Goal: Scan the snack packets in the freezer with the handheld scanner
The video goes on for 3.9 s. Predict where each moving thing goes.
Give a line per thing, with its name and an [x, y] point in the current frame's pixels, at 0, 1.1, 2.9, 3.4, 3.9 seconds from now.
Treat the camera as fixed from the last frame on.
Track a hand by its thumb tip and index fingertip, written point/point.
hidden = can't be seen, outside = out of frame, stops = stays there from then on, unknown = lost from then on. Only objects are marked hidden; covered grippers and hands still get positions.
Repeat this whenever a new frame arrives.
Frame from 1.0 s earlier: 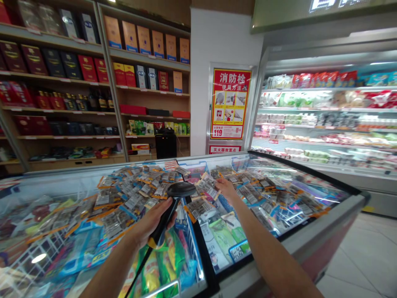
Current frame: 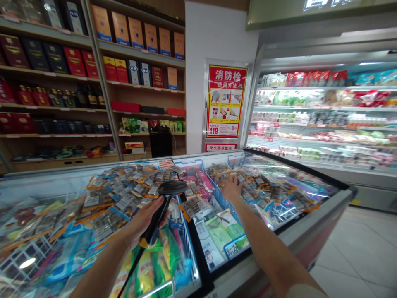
clear snack packet with orange trim: [193, 206] [199, 201] [210, 183] hidden hidden
clear packet of brown snacks: hidden hidden [191, 191] [192, 185] [200, 185]
right hand: [222, 185]/[223, 180] [202, 197]/[202, 196] [212, 183]/[215, 183] [197, 191]/[200, 186] [208, 187]/[206, 185]

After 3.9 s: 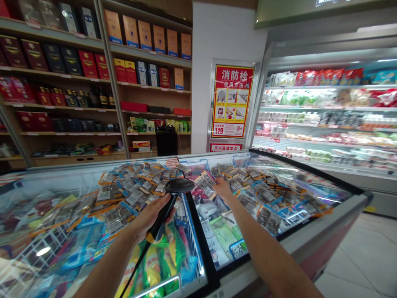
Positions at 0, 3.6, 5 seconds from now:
left hand: [173, 194]/[174, 207] [164, 193]/[173, 204] [171, 198]/[173, 210]
right hand: [213, 186]/[211, 184] [217, 184]/[216, 185] [218, 184]/[220, 178]

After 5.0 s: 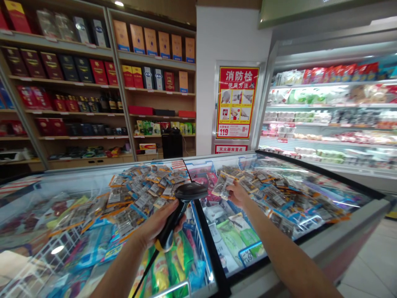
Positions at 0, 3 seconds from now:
black and yellow handheld barcode scanner: [181, 208] [155, 196]
left hand: [181, 201]/[182, 213] [151, 186]/[165, 199]

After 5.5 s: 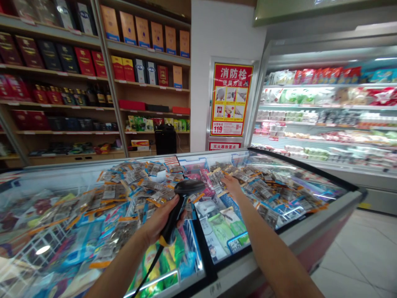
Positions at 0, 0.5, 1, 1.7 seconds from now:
black and yellow handheld barcode scanner: [181, 204] [181, 205] [190, 195] [179, 192]
clear snack packet with orange trim: [217, 181] [220, 182] [227, 180] [236, 181]
left hand: [181, 196]/[184, 211] [181, 198]/[186, 212] [192, 188]/[193, 201] [180, 184]/[182, 199]
right hand: [222, 179]/[218, 178] [225, 179]/[222, 182] [230, 178]/[229, 185] [248, 178]/[249, 174]

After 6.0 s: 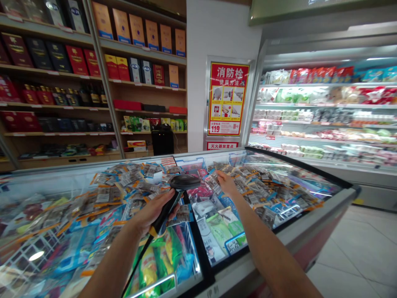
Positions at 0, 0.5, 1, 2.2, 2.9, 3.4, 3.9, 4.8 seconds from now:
black and yellow handheld barcode scanner: [176, 198] [176, 200] [180, 203] [160, 193] [152, 188] [163, 193] [165, 194] [179, 197]
clear snack packet with blue trim: hidden hidden hidden [167, 201] [171, 197] [179, 194] [186, 190] [220, 182]
left hand: [177, 191]/[179, 203] [179, 193]/[179, 206] [182, 197]/[181, 208] [164, 184]/[165, 197] [152, 178]/[160, 189] [164, 184]/[168, 196] [166, 185]/[169, 196] [180, 191]/[184, 201]
right hand: [219, 177]/[213, 172] [217, 179]/[210, 175] [217, 179]/[212, 176] [251, 170]/[253, 167] [174, 208]/[168, 192] unknown

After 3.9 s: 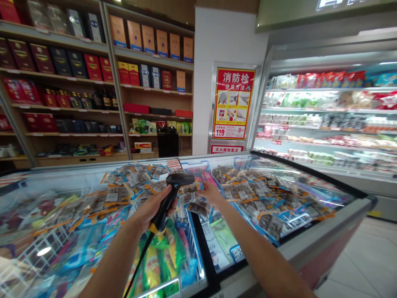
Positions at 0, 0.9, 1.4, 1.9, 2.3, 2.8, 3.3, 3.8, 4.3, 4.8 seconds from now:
black and yellow handheld barcode scanner: [172, 195] [185, 199] [172, 194] [168, 197] [172, 198] [174, 200] [176, 198] [182, 197] [179, 198] [182, 200]
clear snack packet with blue trim: [192, 193] [225, 186] hidden hidden hidden hidden hidden hidden hidden hidden
clear snack packet with blue trim: [200, 208] [200, 208] [200, 208] [207, 197] [213, 189] [209, 198] [217, 185] [219, 180] stops
left hand: [173, 187]/[176, 198] [187, 193]/[190, 204] [173, 187]/[177, 198] [172, 189]/[172, 200] [175, 190]/[174, 202] [178, 191]/[177, 205] [178, 190]/[179, 202] [184, 191]/[187, 204] [178, 188]/[187, 197] [182, 190]/[189, 199]
right hand: [199, 191]/[198, 186] [225, 181]/[222, 179] unknown

